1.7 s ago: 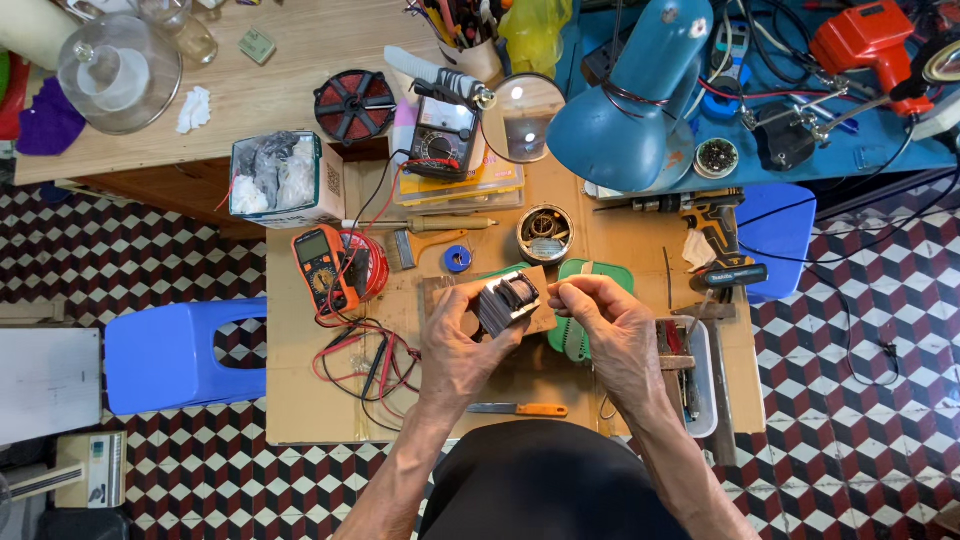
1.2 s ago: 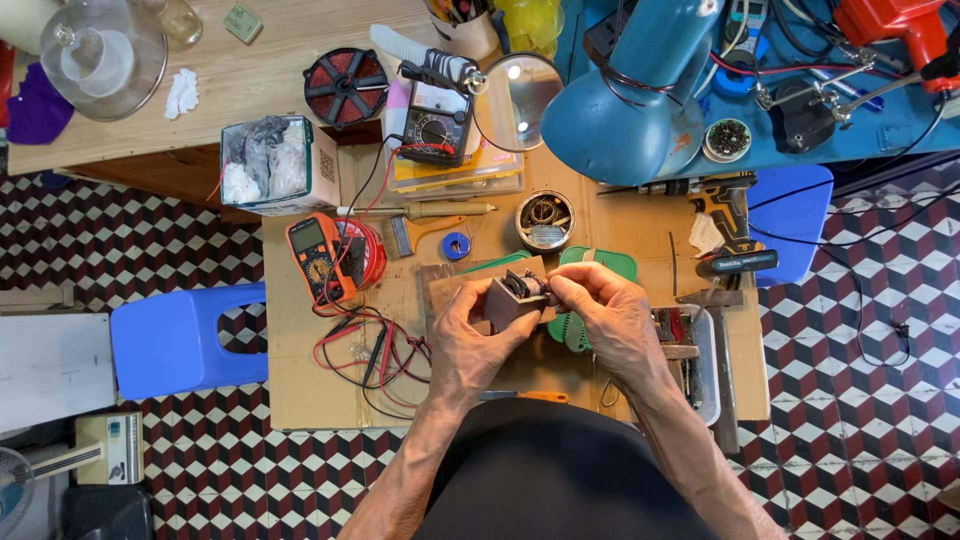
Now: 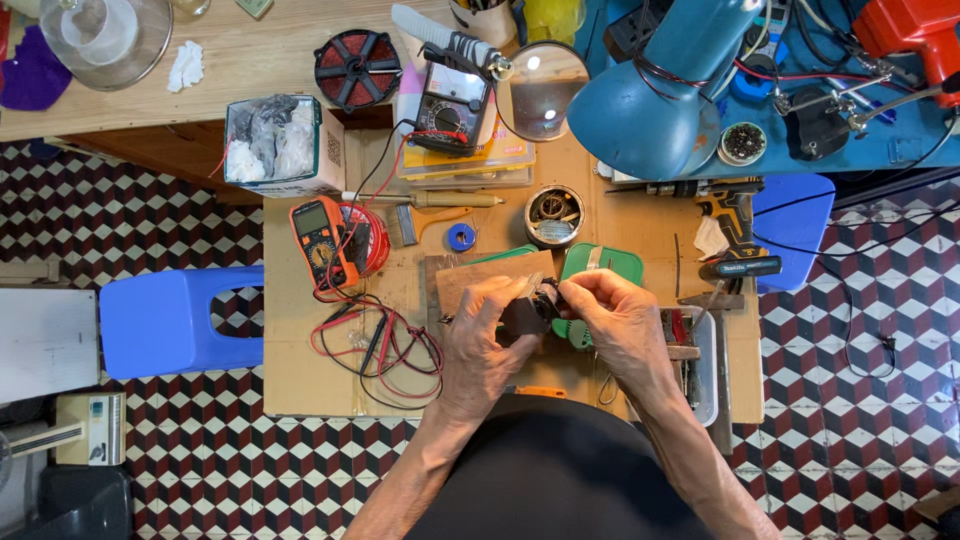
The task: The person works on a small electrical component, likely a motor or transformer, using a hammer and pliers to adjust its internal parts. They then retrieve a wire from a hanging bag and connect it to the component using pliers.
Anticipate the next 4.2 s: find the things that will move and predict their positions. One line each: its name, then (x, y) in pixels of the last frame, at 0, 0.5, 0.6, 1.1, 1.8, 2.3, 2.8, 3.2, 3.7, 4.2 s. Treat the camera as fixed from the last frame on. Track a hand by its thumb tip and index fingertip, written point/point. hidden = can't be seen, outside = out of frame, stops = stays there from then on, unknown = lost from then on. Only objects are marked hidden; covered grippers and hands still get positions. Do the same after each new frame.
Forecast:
small transformer with copper coil: (528, 307) (526, 305) (526, 303) (528, 306) (536, 317) (537, 318) (532, 309) (532, 293) (557, 271) (565, 253)
left hand: (542, 337)/(520, 282) (541, 330)/(519, 281) (542, 328)/(518, 281) (546, 327)/(522, 284) (541, 348)/(536, 289) (543, 347)/(539, 290) (546, 334)/(527, 284) (538, 326)/(527, 271) (552, 290)/(559, 247) (563, 284)/(559, 233)
right hand: (568, 288)/(560, 290) (573, 283)/(560, 288) (575, 281)/(562, 287) (568, 288)/(561, 293) (574, 283)/(562, 287) (571, 287)/(562, 290) (577, 281)/(560, 286) (585, 284)/(569, 279) (595, 278)/(589, 274) (610, 251)/(599, 254)

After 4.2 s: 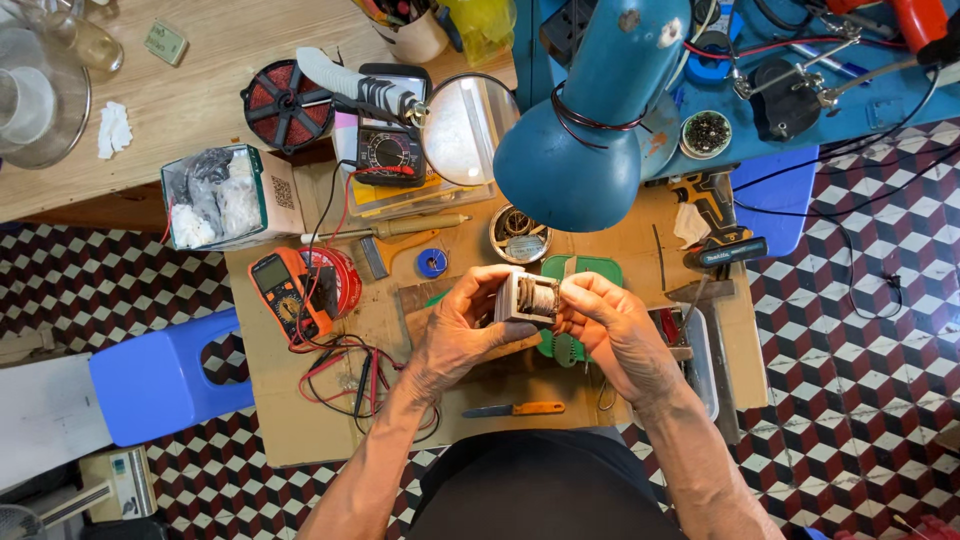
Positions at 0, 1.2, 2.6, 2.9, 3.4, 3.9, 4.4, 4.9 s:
small transformer with copper coil: (528, 297) (517, 289) (493, 282) (492, 287) (489, 290) (475, 312) (482, 327) (488, 329)
left hand: (530, 333)/(519, 275) (517, 324)/(506, 264) (479, 295)/(490, 263) (477, 298)/(488, 269) (476, 301)/(486, 272) (485, 337)/(463, 289) (484, 348)/(475, 304) (487, 349)/(482, 307)
right hand: (575, 289)/(565, 290) (559, 282)/(550, 284) (531, 263)/(528, 272) (526, 267)/(523, 275) (522, 269)/(519, 276) (520, 311)/(506, 304) (521, 316)/(513, 321) (526, 301)/(519, 310)

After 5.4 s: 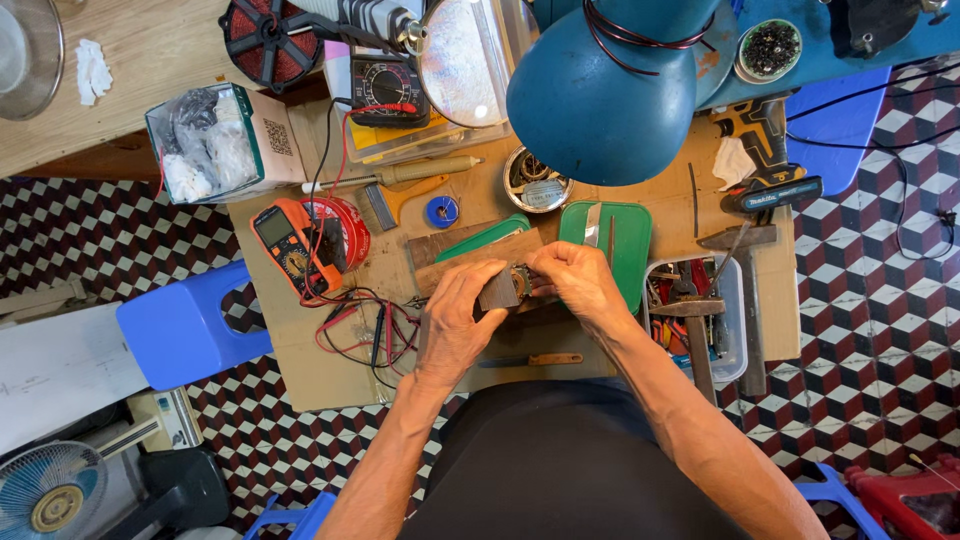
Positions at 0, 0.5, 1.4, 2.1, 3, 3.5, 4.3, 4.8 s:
left hand: (502, 310)/(499, 263) (504, 309)/(499, 264) (511, 303)/(504, 257) (511, 307)/(509, 262) (511, 303)/(505, 259) (512, 302)/(512, 258) (630, 417)/(640, 399) outside
right hand: (530, 256)/(528, 265) (534, 257)/(530, 267) (545, 268)/(537, 271) (542, 254)/(535, 264) (546, 272)/(538, 274) (620, 278)/(611, 280) (646, 479)/(682, 455) outside

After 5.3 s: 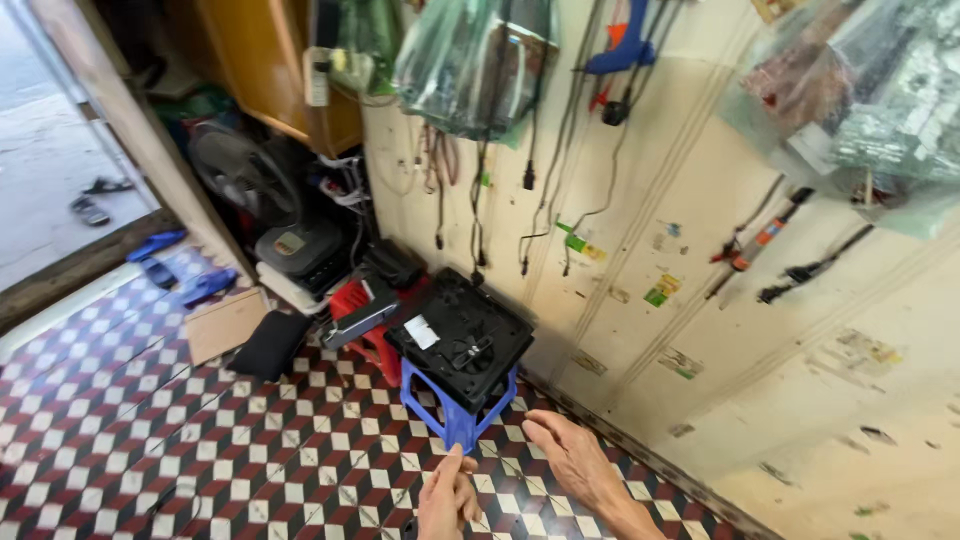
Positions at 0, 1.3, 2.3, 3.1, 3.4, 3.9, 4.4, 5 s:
black cable with red and black clips: (735, 240) (745, 149) outside outside outside (510, 326) outside outside
left hand: (454, 449)/(472, 465) (712, 179)/(701, 165) (638, 31)/(647, 37) (612, 113)/(621, 117) (618, 46)/(626, 43) (388, 302)/(394, 285) (280, 531)/(271, 522) outside
right hand: (529, 425)/(528, 417) (813, 218)/(818, 220) outside outside (809, 36)/(786, 29) (504, 364)/(501, 377) outside/(296, 535) outside

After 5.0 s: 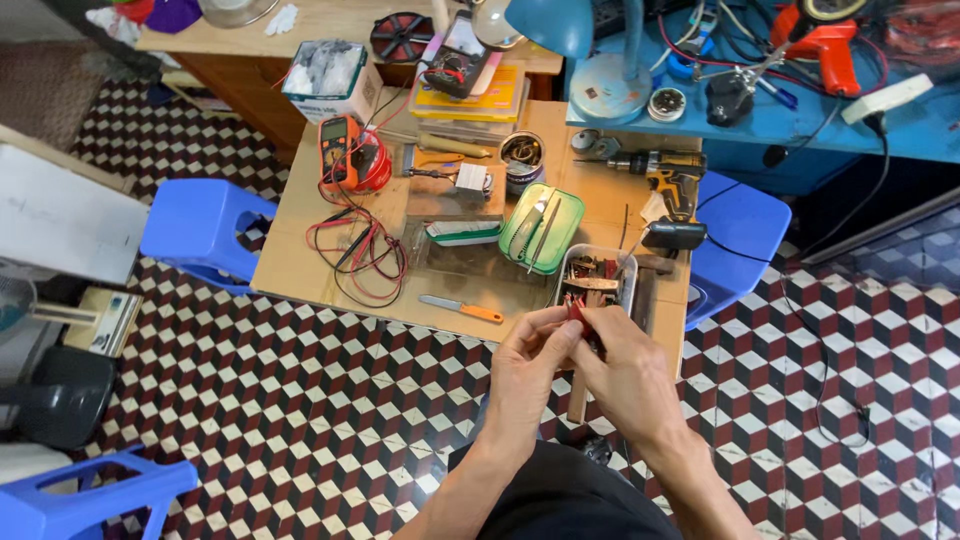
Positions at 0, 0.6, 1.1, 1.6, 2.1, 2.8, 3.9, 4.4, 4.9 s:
black cable with red and black clips: (578, 314) (554, 219) (529, 223) (535, 206) (574, 252) (558, 236) (529, 200) (509, 208) (502, 213)
left hand: (568, 326)/(572, 313) (513, 216)/(517, 218) (513, 221)/(513, 227) (479, 198)/(462, 181) (468, 215)/(477, 180) (471, 198)/(484, 165) (464, 210)/(480, 171) (468, 189)/(470, 145) (491, 215)/(499, 220)
right hand: (573, 335)/(578, 314) (555, 209)/(557, 203) (525, 223)/(528, 221) (538, 207)/(530, 209) (576, 256)/(575, 253) (557, 242)/(561, 239) (523, 200)/(528, 198) (504, 208)/(504, 214) (501, 215)/(495, 222)

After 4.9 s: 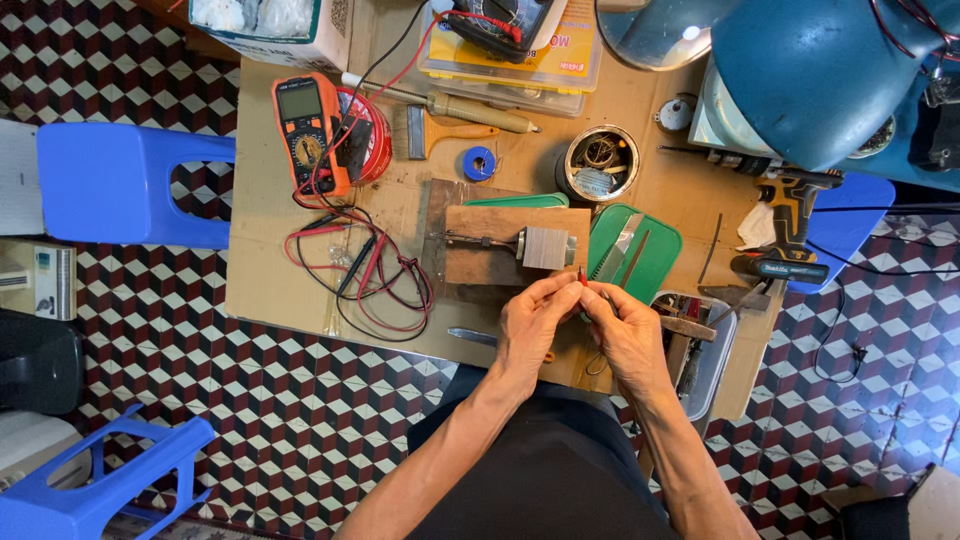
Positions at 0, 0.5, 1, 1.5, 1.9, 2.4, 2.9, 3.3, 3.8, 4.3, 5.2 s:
black cable with red and black clips: (583, 282) (585, 280) (585, 281) (585, 281) (586, 282) (586, 281) (584, 279) (582, 277) (581, 277) (594, 301) (647, 357)
right hand: (586, 294)/(572, 292) (584, 288)/(573, 287) (585, 290)/(573, 289) (583, 292)/(572, 291) (583, 292)/(573, 291) (583, 293)/(574, 292) (580, 290)/(572, 290) (579, 286)/(570, 287) (579, 286)/(569, 285) (600, 356)/(615, 329) (754, 463)/(759, 464)

